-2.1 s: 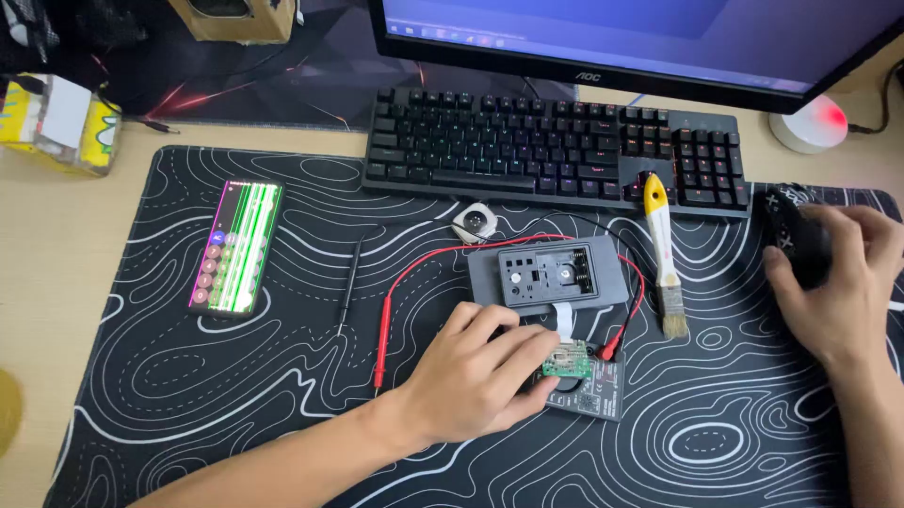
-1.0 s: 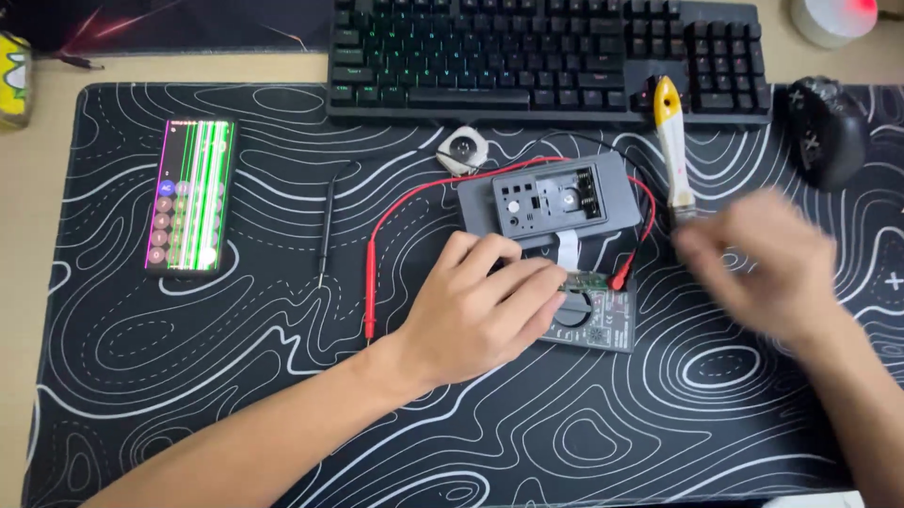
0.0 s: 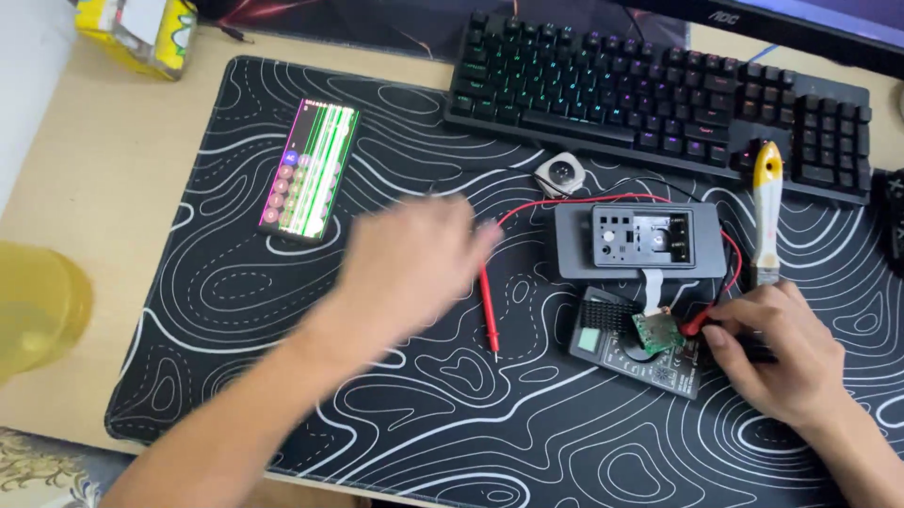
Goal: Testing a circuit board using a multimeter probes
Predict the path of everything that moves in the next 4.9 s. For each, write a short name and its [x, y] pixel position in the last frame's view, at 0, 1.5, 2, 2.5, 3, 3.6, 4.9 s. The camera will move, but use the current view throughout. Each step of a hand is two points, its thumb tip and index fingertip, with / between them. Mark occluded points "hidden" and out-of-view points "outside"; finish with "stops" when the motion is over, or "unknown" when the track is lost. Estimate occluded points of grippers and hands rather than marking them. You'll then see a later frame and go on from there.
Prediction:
red multimeter probe: [487, 308] [550, 267] [555, 257] [792, 165] [859, 325] [840, 321] [898, 352]
black multimeter probe: [490, 210] [490, 210] [490, 210] [490, 210] [524, 188] [563, 162] [656, 309]
black computer mouse: [893, 219] outside outside outside stops
left hand: [499, 227]/[455, 240] [537, 248]/[522, 287] [538, 248]/[536, 252] [681, 230]/[708, 195] [582, 211]/[505, 240] [521, 143]/[523, 168] [616, 334]/[599, 296]
right hand: [711, 326]/[716, 317] [891, 239]/outside outside outside outside/[837, 285] [813, 340]/[816, 313] [851, 358]/[777, 315]

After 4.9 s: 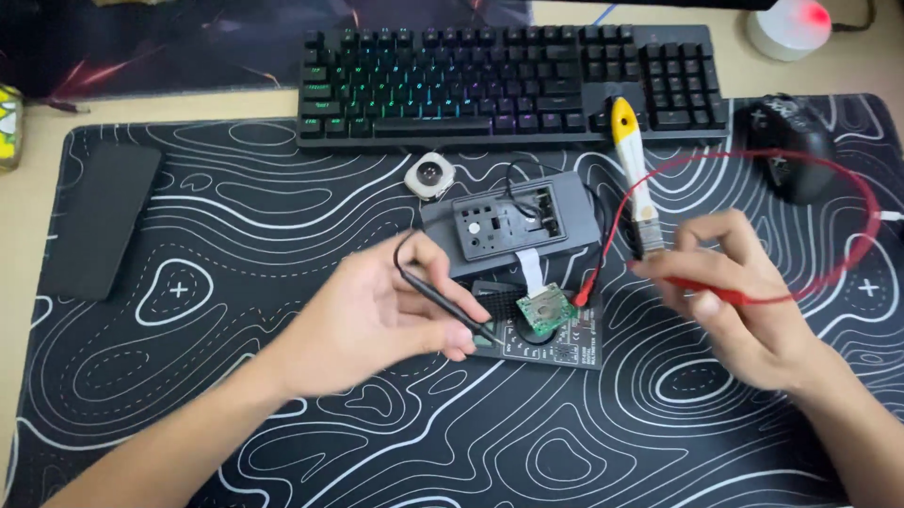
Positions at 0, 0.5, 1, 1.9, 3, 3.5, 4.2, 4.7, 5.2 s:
red multimeter probe: [702, 289] [606, 279] [604, 275] [606, 282] [607, 285] [656, 296] [654, 318] [632, 332] [628, 329]
black multimeter probe: [449, 306] [439, 308] [452, 310] [400, 248] [485, 321] [475, 331] [473, 330] stops
left hand: [463, 332]/[442, 297] [451, 329]/[459, 304] [469, 330]/[473, 304] [410, 241]/[418, 251] [517, 324]/[525, 309] stops
right hand: [704, 297]/[644, 269] [569, 343]/[571, 291] [557, 327]/[570, 291] [558, 329]/[569, 292] [559, 334]/[570, 295] [657, 343]/[623, 300] [643, 322]/[611, 309] [604, 345]/[600, 314] [600, 339]/[595, 313]

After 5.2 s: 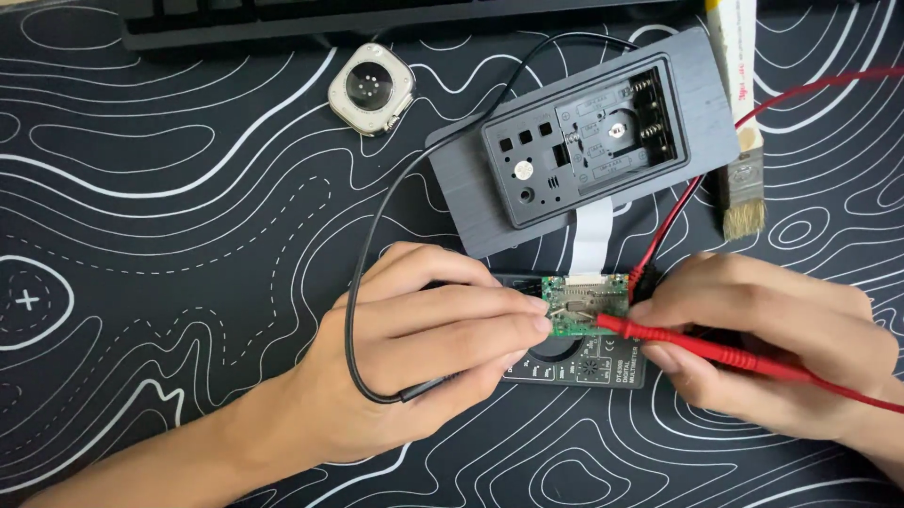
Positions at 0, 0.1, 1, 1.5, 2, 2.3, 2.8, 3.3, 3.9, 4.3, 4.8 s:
red multimeter probe: [699, 347] [702, 348] [687, 370] [663, 393] [669, 385] [667, 385] [683, 380] [682, 343] [660, 389] [652, 398] [652, 399]
black multimeter probe: [441, 380] [441, 381] [439, 388] [445, 392] [445, 402] [450, 393] stops
right hand: [650, 356]/[644, 315] [652, 359]/[638, 311] [636, 369]/[617, 330] [617, 379]/[605, 343] [624, 386]/[602, 344] [625, 386]/[601, 342] [638, 371]/[594, 341] [642, 324]/[603, 305] [607, 376]/[598, 336] [609, 376]/[599, 348] [608, 374]/[600, 348]

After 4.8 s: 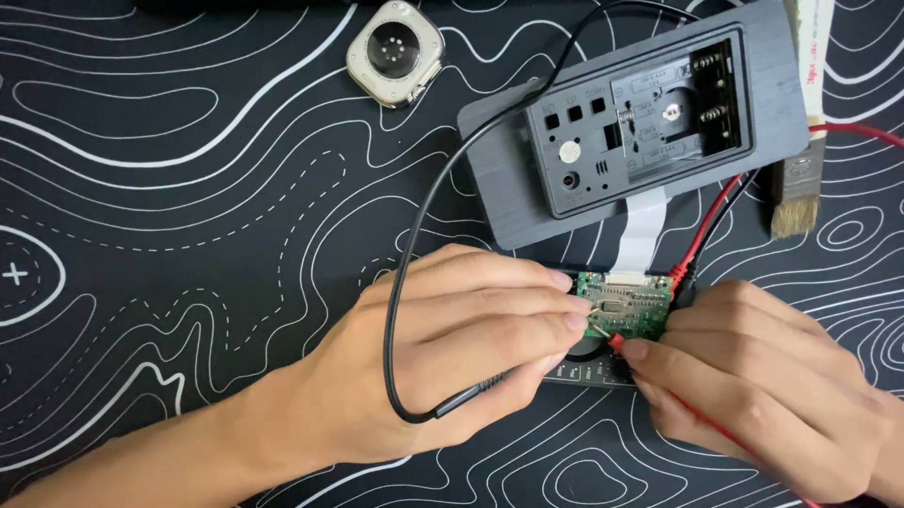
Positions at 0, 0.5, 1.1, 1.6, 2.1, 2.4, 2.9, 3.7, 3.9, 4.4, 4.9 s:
red multimeter probe: [689, 406] [668, 385] [719, 371] [714, 395] [700, 396] [710, 381] [715, 375] [691, 392] [715, 395] [788, 346] [770, 347]
black multimeter probe: [477, 388] [479, 390] [474, 421] [468, 424] [469, 408] [467, 409] [474, 408] [476, 413] [472, 422] [469, 416] [469, 412]
left hand: [558, 349]/[574, 332] [560, 349]/[576, 324] [565, 352]/[582, 346] [561, 353]/[576, 349] [556, 356]/[575, 343] [559, 358]/[572, 342] [561, 359]/[575, 341] [568, 362]/[577, 351] [568, 351]/[573, 354] [568, 351]/[571, 344] [564, 350]/[572, 342]
right hand: [639, 377]/[634, 349] [631, 378]/[631, 344] [667, 365]/[668, 301] [645, 379]/[634, 334] [634, 368]/[633, 335] [668, 379]/[630, 328] [656, 376]/[626, 327] [629, 366]/[639, 333] [648, 383]/[650, 334] [711, 343]/[689, 295] [696, 346]/[679, 299]

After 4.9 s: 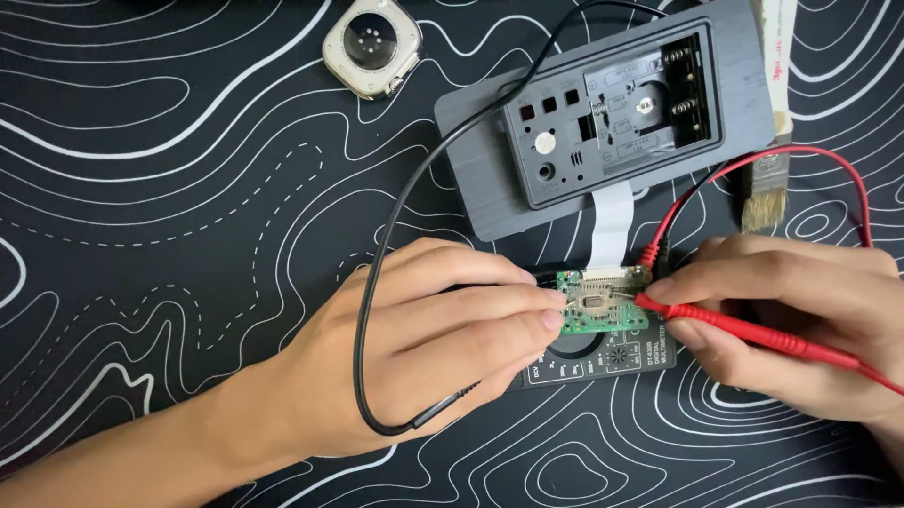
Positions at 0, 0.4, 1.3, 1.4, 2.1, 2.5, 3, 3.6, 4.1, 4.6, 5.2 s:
red multimeter probe: [746, 330] [751, 335] [749, 334] [750, 333] [759, 328] [758, 325] [758, 341] [777, 330] [773, 329] [778, 321] [782, 336]
black multimeter probe: [452, 399] [447, 377] [441, 366] [442, 365] [449, 362] [448, 357] [444, 364] [456, 397] [479, 373] [484, 365] [500, 362]
left hand: [547, 336]/[554, 326] [532, 339]/[550, 318] [525, 330]/[544, 313] [526, 330]/[543, 312] [532, 329]/[548, 312] [528, 328]/[549, 307] [527, 331]/[549, 306] [552, 365]/[555, 339] [556, 348]/[577, 322] [549, 342]/[571, 331] [579, 337]/[582, 327]
right hand: [675, 333]/[659, 286] [676, 337]/[663, 285] [674, 338]/[658, 292] [675, 338]/[658, 292] [681, 325]/[667, 286] [684, 326]/[682, 281] [685, 334]/[682, 307] [694, 325]/[663, 302] [688, 325]/[660, 302] [685, 310]/[664, 297] [685, 324]/[650, 297]

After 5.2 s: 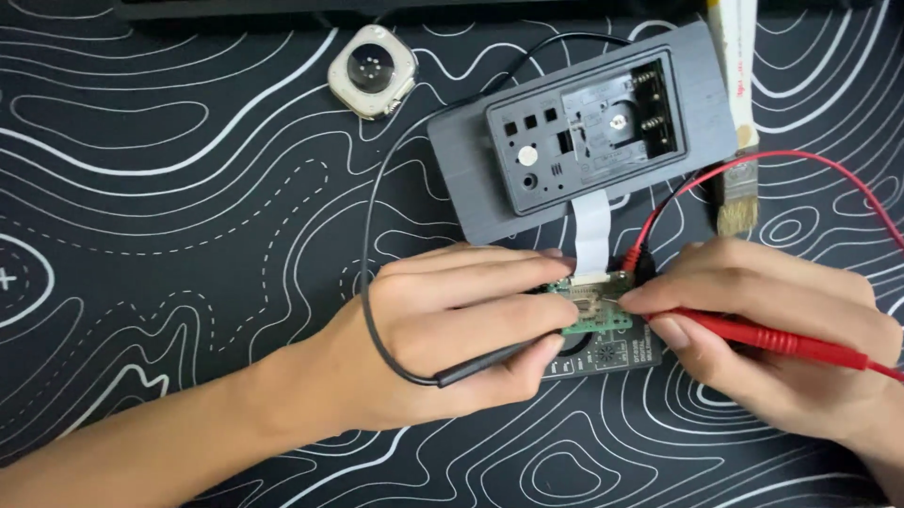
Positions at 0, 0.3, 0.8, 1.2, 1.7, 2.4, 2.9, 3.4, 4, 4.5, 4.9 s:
red multimeter probe: [744, 333] [743, 333] [744, 309] [733, 321] [731, 304] [653, 250] [632, 257] [738, 250] [747, 317] [713, 309] [735, 307]
black multimeter probe: [489, 358] [487, 353] [479, 359] [478, 364] [476, 368] [477, 364] [471, 369] stops
right hand: [659, 325]/[627, 300] [659, 324]/[624, 301] [663, 318]/[646, 285] [662, 328]/[642, 288] [663, 310]/[643, 264] [620, 245]/[586, 243] [575, 256]/[583, 250] [666, 274]/[666, 296] [708, 331]/[671, 288] [683, 329]/[626, 282] [691, 322]/[643, 288]

